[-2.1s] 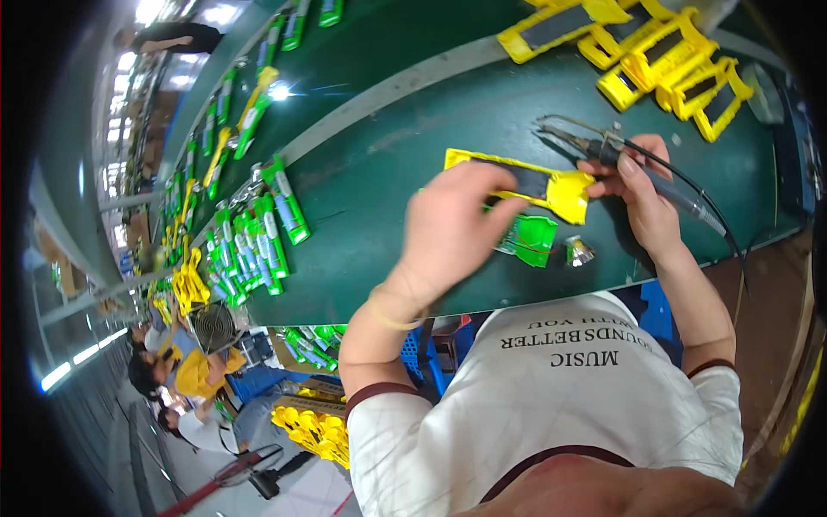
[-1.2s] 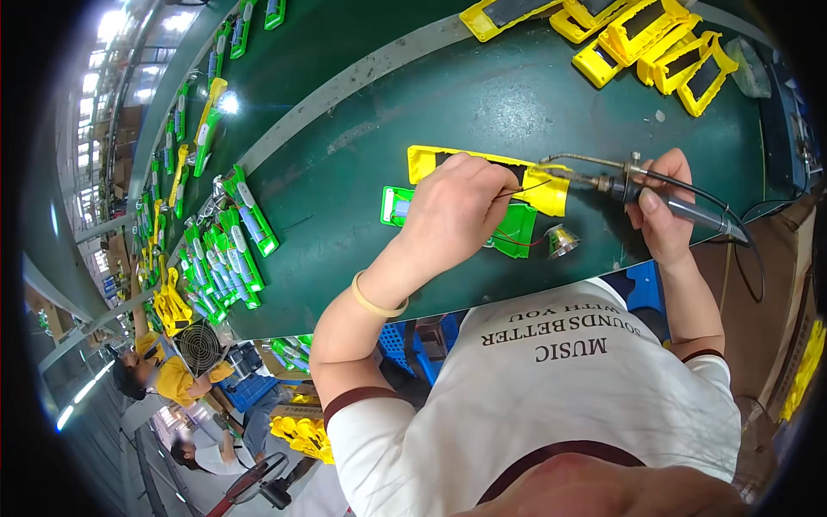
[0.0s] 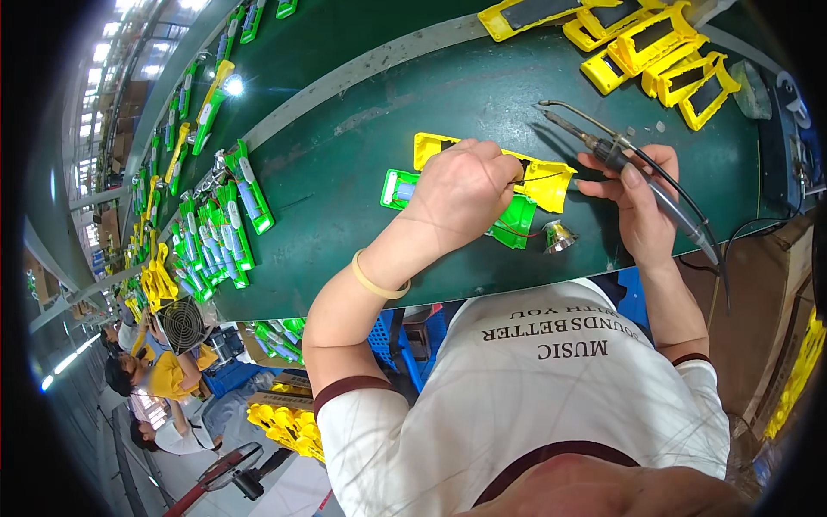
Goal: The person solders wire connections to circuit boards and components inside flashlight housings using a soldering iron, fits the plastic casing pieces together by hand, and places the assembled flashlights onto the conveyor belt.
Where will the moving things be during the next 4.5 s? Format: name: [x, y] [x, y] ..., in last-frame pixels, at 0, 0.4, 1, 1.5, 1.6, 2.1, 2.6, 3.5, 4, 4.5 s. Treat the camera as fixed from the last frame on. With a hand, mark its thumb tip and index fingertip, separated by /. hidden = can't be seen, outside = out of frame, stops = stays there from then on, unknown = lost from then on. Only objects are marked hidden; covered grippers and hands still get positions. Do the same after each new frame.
soldering iron: [633, 171] [618, 164] [615, 167] [620, 179] [600, 187] [557, 186] [553, 184] [565, 184] [636, 161] [632, 154]
yellow casing with solar panel: [501, 168] [494, 166] [492, 169] [491, 162] [491, 162] [479, 160] [478, 160] [489, 161] [496, 165] outside
left hand: [507, 182]/[510, 177] [510, 184]/[511, 177] [509, 185]/[510, 178] [431, 186]/[430, 168] [423, 173]/[428, 168] [429, 162]/[435, 154] [435, 157]/[435, 150] [432, 159]/[435, 152] [434, 157]/[434, 154] [446, 135]/[446, 119]
right hand: [631, 169]/[632, 159] [616, 163]/[618, 154] [614, 165]/[617, 156] [615, 180]/[625, 169] [587, 183]/[605, 170] [533, 183]/[557, 177] [528, 184]/[553, 175] [546, 183]/[568, 173] [641, 157]/[648, 155] [638, 153]/[645, 151]

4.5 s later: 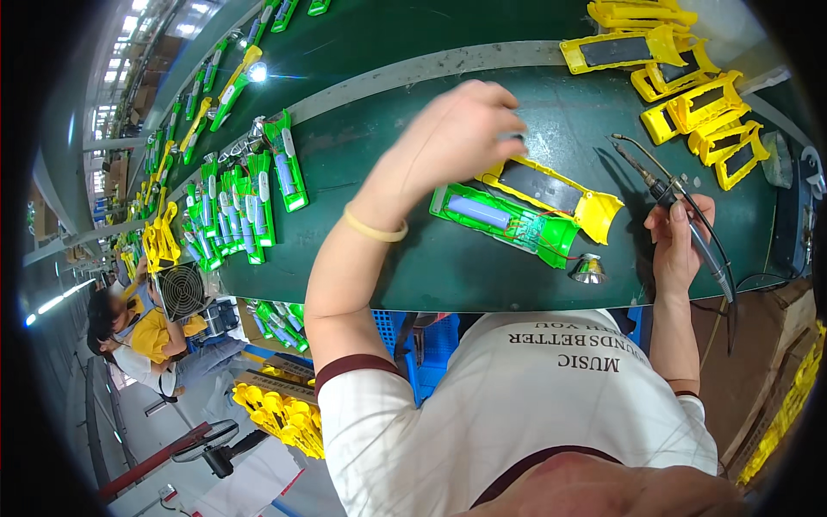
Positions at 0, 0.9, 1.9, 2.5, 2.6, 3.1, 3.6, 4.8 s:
soldering iron: [672, 204] [675, 211] [684, 216] [725, 240] [726, 236] [693, 237] [647, 224] [647, 227]
green flashlight housing: hidden hidden [369, 131] [591, 136] [558, 183] [533, 185] stops
yellow casing with solar panel: hidden hidden hidden [599, 78] [564, 124] [529, 141] stops
green flashlight housing: hidden hidden [326, 114] [327, 146] stops
left hand: [514, 152]/[517, 137] [380, 6]/outside [363, 172]/[339, 147] [545, 148]/[558, 108] [513, 190]/[529, 147] [497, 200]/[507, 176] [525, 197]/[529, 189] [512, 197]/[511, 170]
right hand: [678, 204]/[682, 203] [681, 213]/[686, 213] [695, 220]/[697, 211] [730, 250]/[733, 240] [734, 250]/[735, 238] [704, 248]/[703, 228] [645, 219]/[658, 215] [643, 220]/[653, 217]

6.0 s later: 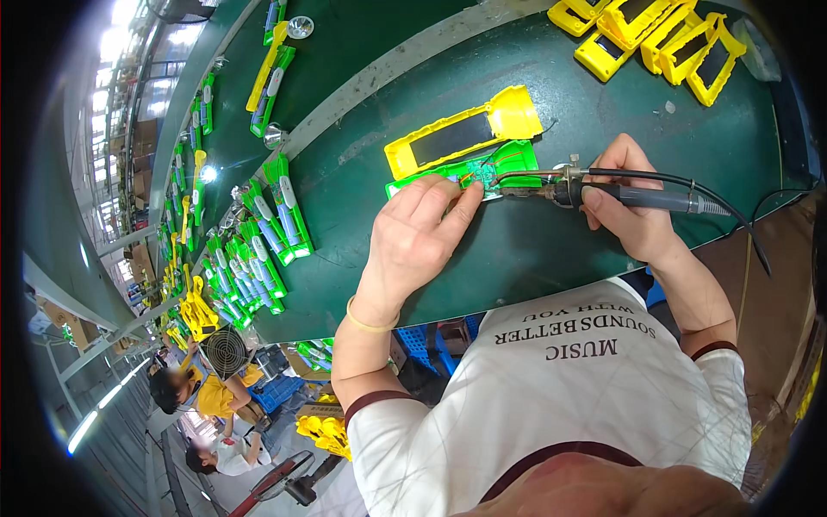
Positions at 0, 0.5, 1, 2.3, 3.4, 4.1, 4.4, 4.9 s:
soldering iron: [600, 195] [652, 162] [611, 194] [673, 161] [669, 170] [622, 179] [627, 177] [615, 109]
yellow casing with solar panel: [461, 134] [461, 134] [461, 134] [461, 134] [480, 151] [478, 164] stops
left hand: [456, 212]/[476, 188] [463, 191]/[464, 175] [466, 203]/[469, 190] [471, 195]/[472, 187] [491, 165]/[490, 156] [497, 171]/[494, 172] [499, 174]/[492, 172] [495, 166]/[493, 164]
right hand: [585, 192]/[605, 181] [654, 152]/[656, 149] [599, 189]/[618, 178] [688, 158]/[684, 146] [677, 167]/[675, 155] [606, 178]/[625, 165] [616, 174]/[633, 165] [600, 100]/[594, 85]

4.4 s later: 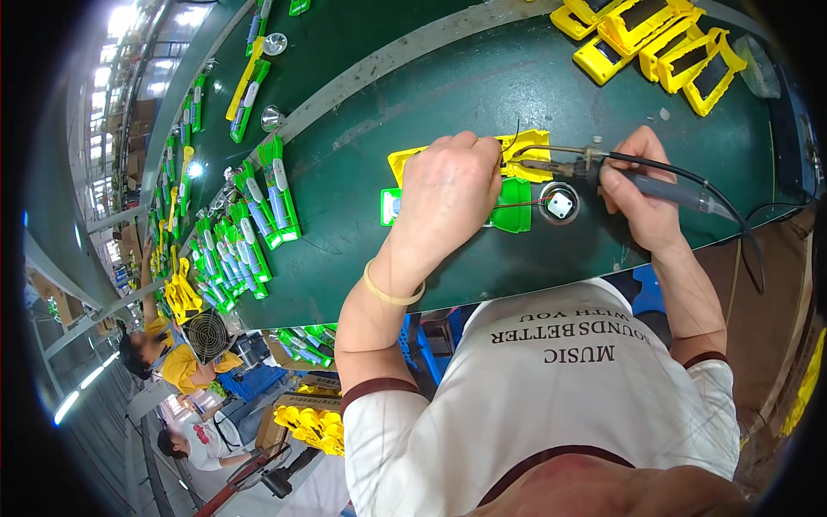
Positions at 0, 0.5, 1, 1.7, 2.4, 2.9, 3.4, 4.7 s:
soldering iron: [616, 178] [608, 110] [602, 119] [580, 112] [539, 177] [533, 174] [631, 159] [636, 170]
yellow casing with solar panel: [472, 156] [473, 158] [476, 158] [511, 147] [459, 165] [459, 165] [471, 166] [327, 18]
left hand: [489, 169]/[483, 166] [487, 160]/[484, 159] [495, 164]/[491, 163] [460, 183]/[459, 169] [416, 182]/[419, 174] [415, 183]/[414, 178] [415, 180]/[415, 173] [279, 23]/[263, 27]
right hand: [606, 174]/[624, 167] [594, 101]/[589, 86] [590, 105]/[588, 99] [611, 113]/[602, 104] [521, 177]/[548, 164] [509, 178]/[531, 162] [637, 157]/[643, 153] [633, 178]/[652, 166]

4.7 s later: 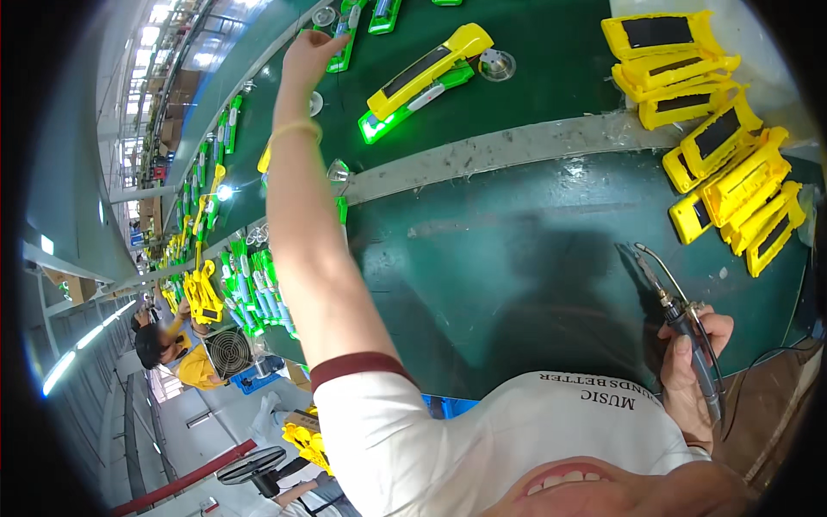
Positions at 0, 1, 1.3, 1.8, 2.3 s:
soldering iron: [685, 330] [773, 337] [778, 343] [783, 332] [781, 316]
green flashlight housing: [344, 35] [696, 362] stops
yellow casing with solar panel: hidden [728, 137] [710, 152] [682, 287] [556, 273]
left hand: [360, 49]/[340, 46] [710, 213]/[717, 167] [676, 169]/[689, 162] [631, 345]/[681, 304] [478, 331]/[462, 283]
right hand: [680, 342]/[698, 324] [772, 349]/[779, 338] [777, 357]/[783, 343] [785, 347]/[790, 333] [784, 332]/[778, 320]

